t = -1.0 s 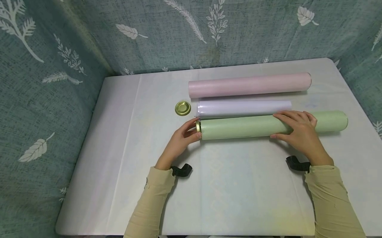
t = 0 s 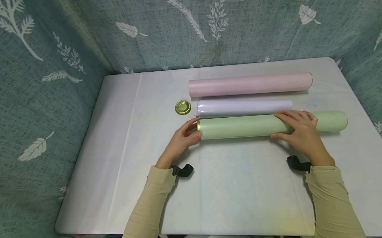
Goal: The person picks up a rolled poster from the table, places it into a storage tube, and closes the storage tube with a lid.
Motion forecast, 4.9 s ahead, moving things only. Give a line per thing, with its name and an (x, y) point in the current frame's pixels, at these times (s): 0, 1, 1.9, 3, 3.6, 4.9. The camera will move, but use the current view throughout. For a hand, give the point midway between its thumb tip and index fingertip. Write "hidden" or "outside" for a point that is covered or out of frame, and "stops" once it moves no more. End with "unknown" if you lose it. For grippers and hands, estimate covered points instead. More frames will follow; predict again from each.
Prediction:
left hand: (195, 126) (196, 129) (197, 127) (187, 120) (193, 104) (194, 110)
right hand: (268, 126) (267, 127) (267, 127) (279, 114) (276, 92) (238, 84)

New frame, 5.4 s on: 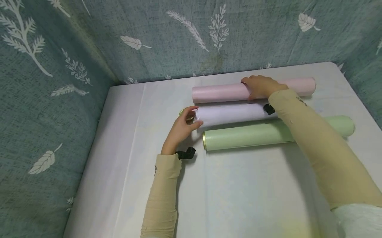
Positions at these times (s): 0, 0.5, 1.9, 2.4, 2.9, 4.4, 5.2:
rolled white poster: (244, 113) (234, 111) (228, 111) (223, 108) (209, 106) (165, 111) (167, 109)
pink storage tube: (254, 91) (258, 87) (284, 105) stops
left hand: (196, 114) (190, 111) (186, 110) (184, 112) (168, 105) (123, 112) (125, 110)
right hand: (239, 91) (248, 88) (277, 106) (275, 105) stops

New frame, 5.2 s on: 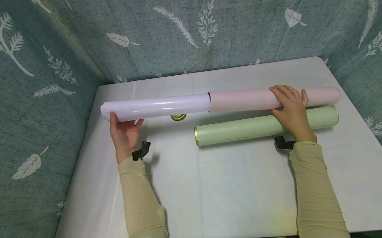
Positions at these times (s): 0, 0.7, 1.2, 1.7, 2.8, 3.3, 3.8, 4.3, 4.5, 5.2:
rolled white poster: (156, 107) (156, 106) (162, 105) (171, 104) (184, 105) (187, 104) (190, 104) (194, 103) (195, 103) (198, 104)
left hand: (114, 109) (113, 108) (119, 107) (122, 104) (134, 103) (137, 104) (138, 105) (139, 104) stops

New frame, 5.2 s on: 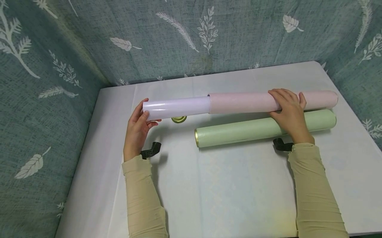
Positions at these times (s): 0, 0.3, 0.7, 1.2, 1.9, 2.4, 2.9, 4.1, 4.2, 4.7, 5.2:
rolled white poster: (198, 106) (199, 105) (201, 105) (203, 106) (205, 105) (207, 105) (208, 105) (207, 105) stops
left hand: (143, 106) (144, 107) (145, 107) (147, 106) (150, 106) (152, 106) (154, 106) (160, 105) stops

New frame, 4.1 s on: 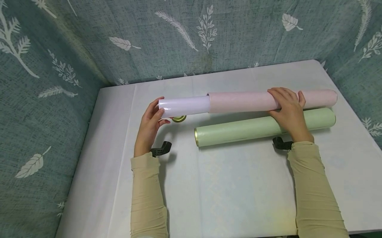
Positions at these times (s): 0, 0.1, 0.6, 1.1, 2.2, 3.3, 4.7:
left hand: (159, 104) (160, 104) (161, 104) (162, 104) (163, 105) (166, 105) (170, 105)

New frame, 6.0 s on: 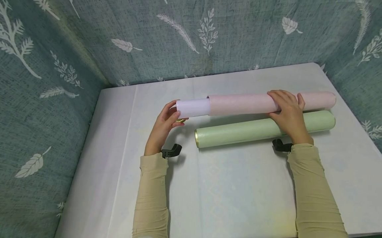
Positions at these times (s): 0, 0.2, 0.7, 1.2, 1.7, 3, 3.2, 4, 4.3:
left hand: (174, 107) (175, 107) (176, 107) (178, 107) (180, 107) (181, 108) (183, 107) stops

